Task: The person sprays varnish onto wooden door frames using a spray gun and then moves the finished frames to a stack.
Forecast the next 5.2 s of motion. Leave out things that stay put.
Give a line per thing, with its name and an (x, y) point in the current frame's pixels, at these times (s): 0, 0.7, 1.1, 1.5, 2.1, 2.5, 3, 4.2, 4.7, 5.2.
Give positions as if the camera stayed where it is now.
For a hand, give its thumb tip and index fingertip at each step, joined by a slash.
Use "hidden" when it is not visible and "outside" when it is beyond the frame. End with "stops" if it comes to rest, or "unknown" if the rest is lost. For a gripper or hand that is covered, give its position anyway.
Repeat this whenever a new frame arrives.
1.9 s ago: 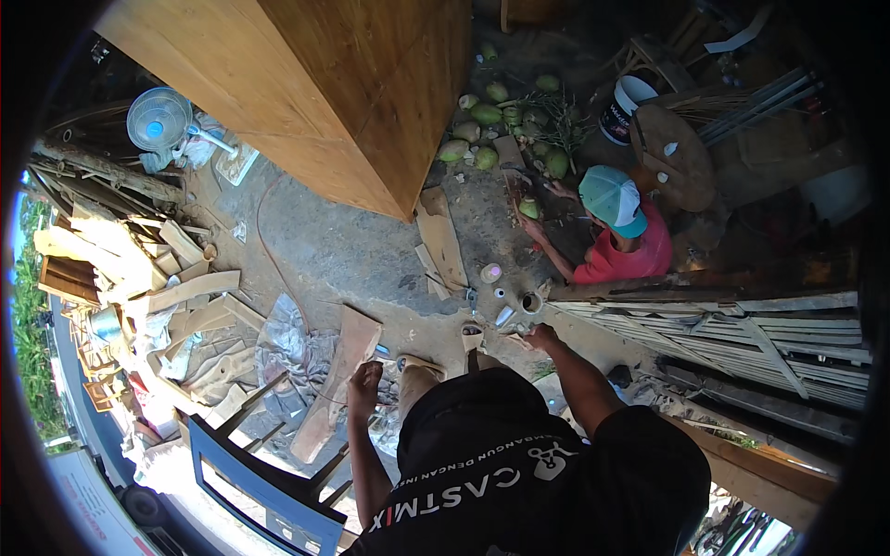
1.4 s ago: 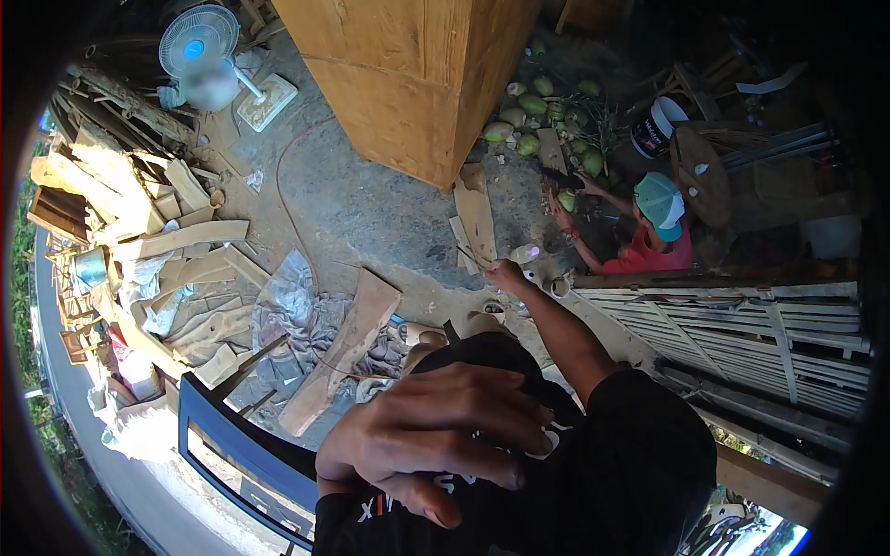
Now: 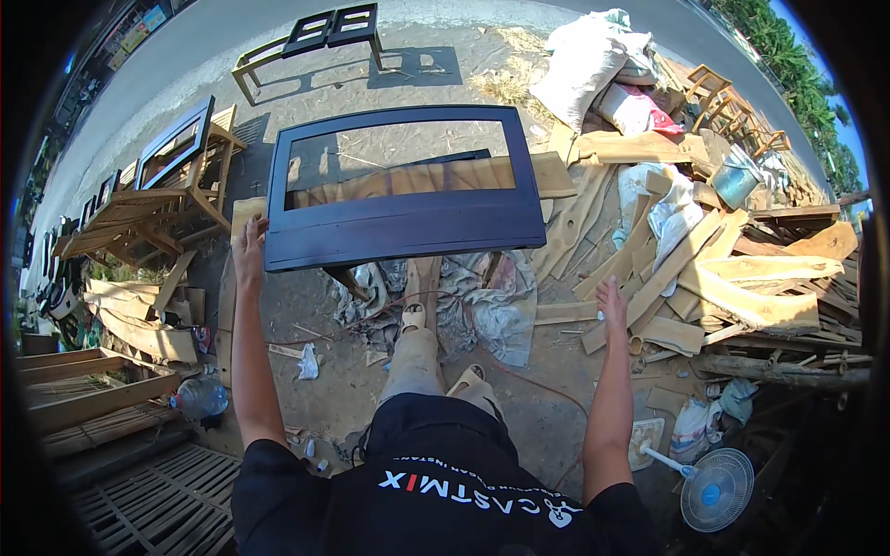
large varnished wooden door frame: (403, 188) (400, 211) (403, 208) (403, 210) (397, 208) (404, 213) (373, 252) (212, 209) (226, 149) (244, 105)
left hand: (248, 221)/(259, 217) (248, 174)/(262, 189) (259, 170)/(274, 191) (260, 169)/(280, 193) (265, 165)/(276, 183) (251, 177)/(270, 194) (187, 242)/(219, 255) (100, 226)/(125, 230) (126, 139)/(147, 149) (167, 83)/(184, 95)
right hand: (612, 279)/(602, 283) (565, 197)/(545, 227) (562, 193)/(539, 219) (556, 190)/(533, 216) (563, 197)/(542, 223) (592, 214)/(564, 234) (603, 199)/(568, 221) (320, 118)/(319, 156) (324, 88)/(331, 114) (316, 45)/(315, 77)

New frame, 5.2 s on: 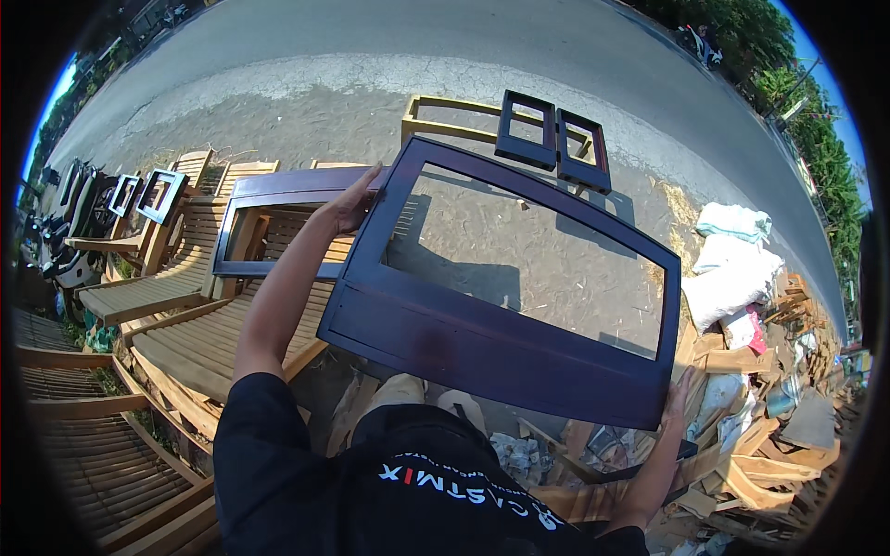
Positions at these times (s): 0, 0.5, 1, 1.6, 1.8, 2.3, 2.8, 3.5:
large varnished wooden door frame: (508, 282) (512, 157) (485, 100) (449, 107) (444, 112) (442, 124) stops
left hand: (380, 161)/(400, 198) (380, 106)/(398, 136) (362, 121)/(387, 130) (378, 152)/(395, 158) (386, 163)/(403, 168) (391, 175)/(409, 178) stops
right hand: (697, 365)/(656, 366) (678, 175)/(651, 196) (575, 52)/(572, 78) (479, 49)/(489, 66) (464, 56)/(474, 70) (458, 71)/(468, 82) stops

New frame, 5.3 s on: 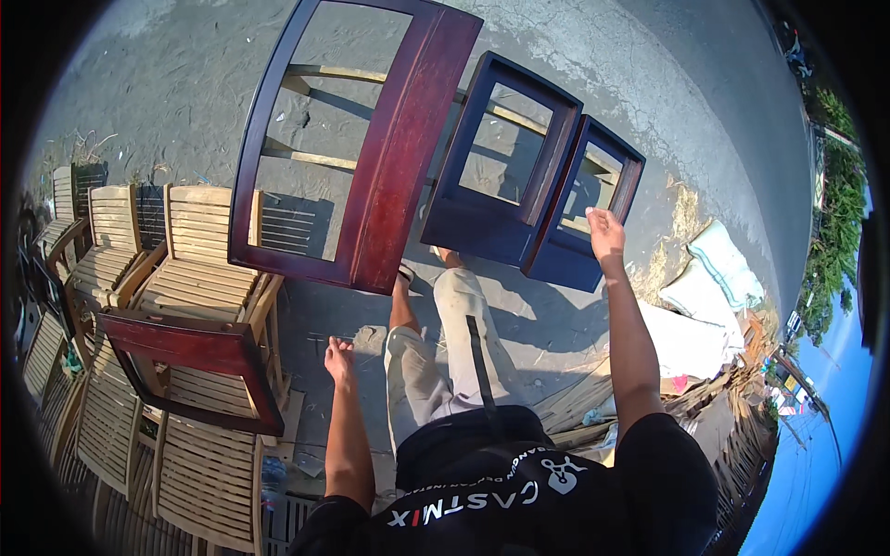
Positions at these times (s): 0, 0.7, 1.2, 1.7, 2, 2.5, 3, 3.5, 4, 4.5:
small dark wooden door frame: (501, 160) (491, 164) (494, 169) (514, 160) (513, 197) (365, 417) (357, 490) (386, 528) (381, 538) (420, 517)
left hand: (328, 334)/(339, 335) (438, 249)/(433, 254) (458, 231)/(446, 232) (478, 248)/(458, 242) (431, 332)/(415, 309) (336, 536)/(321, 502) outside outside outside (490, 549)/(490, 539)
right hand: (590, 207)/(593, 208) (539, 92)/(550, 73) (528, 86)/(534, 84) (569, 71)/(572, 67) (632, 102)/(618, 81) (467, 474)/(440, 407) (328, 503)/(302, 498) outside outside outside

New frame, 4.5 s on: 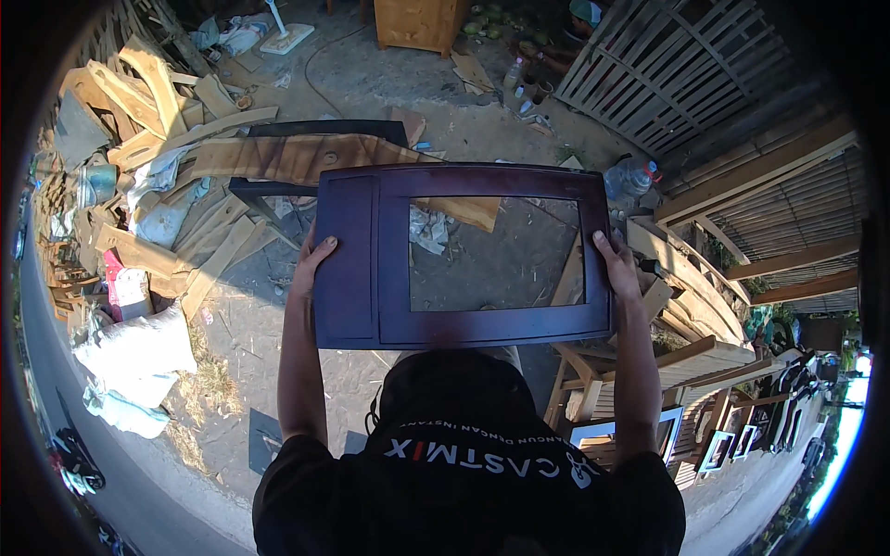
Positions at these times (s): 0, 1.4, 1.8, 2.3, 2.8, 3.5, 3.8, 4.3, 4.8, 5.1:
small dark wooden door frame: (463, 256) (353, 183) (345, 187) (345, 179) (331, 173) (337, 169) (345, 158) (334, 173) stops
left hand: (335, 240)/(333, 213) (286, 237)/(295, 242) (290, 234)/(291, 243) (281, 244)/(285, 253) (309, 259)/(307, 273) (312, 269)/(306, 281) (320, 252)/(309, 270) (323, 256)/(314, 274) (374, 310)/(371, 327) (478, 306)/(480, 328)
right hand: (597, 232)/(592, 235) (363, 90)/(380, 98) (377, 91)/(387, 81) (513, 131)/(518, 128) (581, 198)/(583, 199) (574, 225)/(581, 231) (552, 205)/(556, 207) (542, 190)/(548, 194) (500, 154)/(505, 155) (496, 145)/(498, 144)

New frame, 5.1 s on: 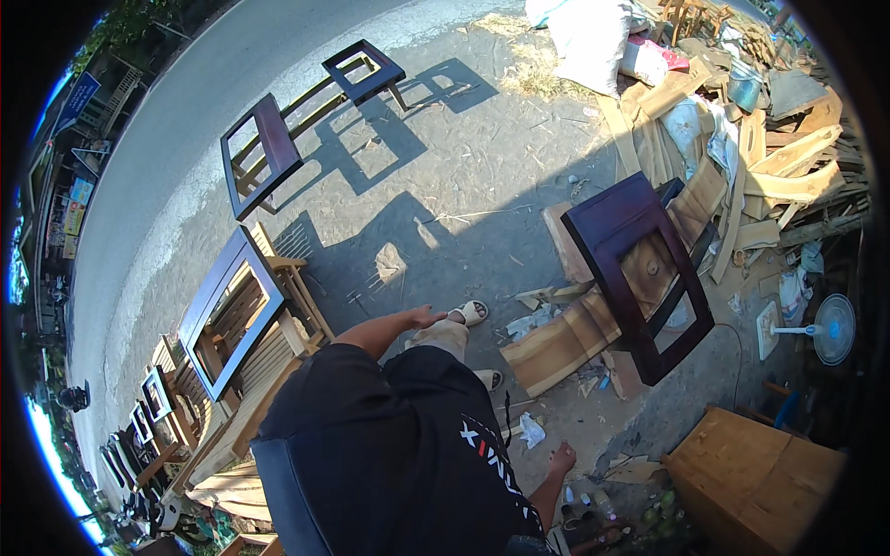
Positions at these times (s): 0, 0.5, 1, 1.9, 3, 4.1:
spray gun with metal cup: (351, 494) (351, 494) (351, 494) (351, 494) (354, 483) outside
left hand: (445, 311)/(425, 304) (442, 350)/(436, 357) (606, 492)/(582, 485) outside (451, 402)/(460, 402) (536, 555)/(552, 551)
right hand: (562, 438)/(561, 441) (541, 455)/(537, 460) (505, 466)/(501, 469) (397, 464)/(392, 456) (364, 477)/(362, 470) outside

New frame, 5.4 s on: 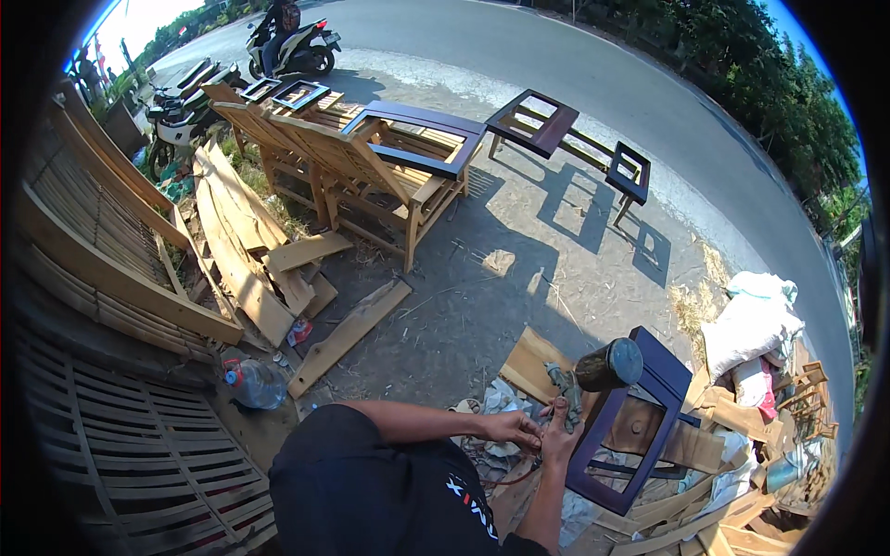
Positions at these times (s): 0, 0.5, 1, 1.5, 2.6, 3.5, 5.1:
spray gun with metal cup: (587, 375) (632, 371) (646, 389) (633, 379) (599, 370) (593, 362) (671, 384)
left hand: (536, 443)/(545, 444) (582, 433)/(586, 437) (594, 450)/(595, 452) (580, 442)/(583, 443) (556, 441)/(560, 442) (552, 436)/(556, 436) (410, 359)/(405, 358)
right hand: (561, 401)/(551, 404) (611, 389)/(598, 395) (626, 403)/(612, 409) (614, 395)/(598, 402) (579, 394)/(567, 400) (572, 387)/(561, 396) (650, 388)/(636, 402)

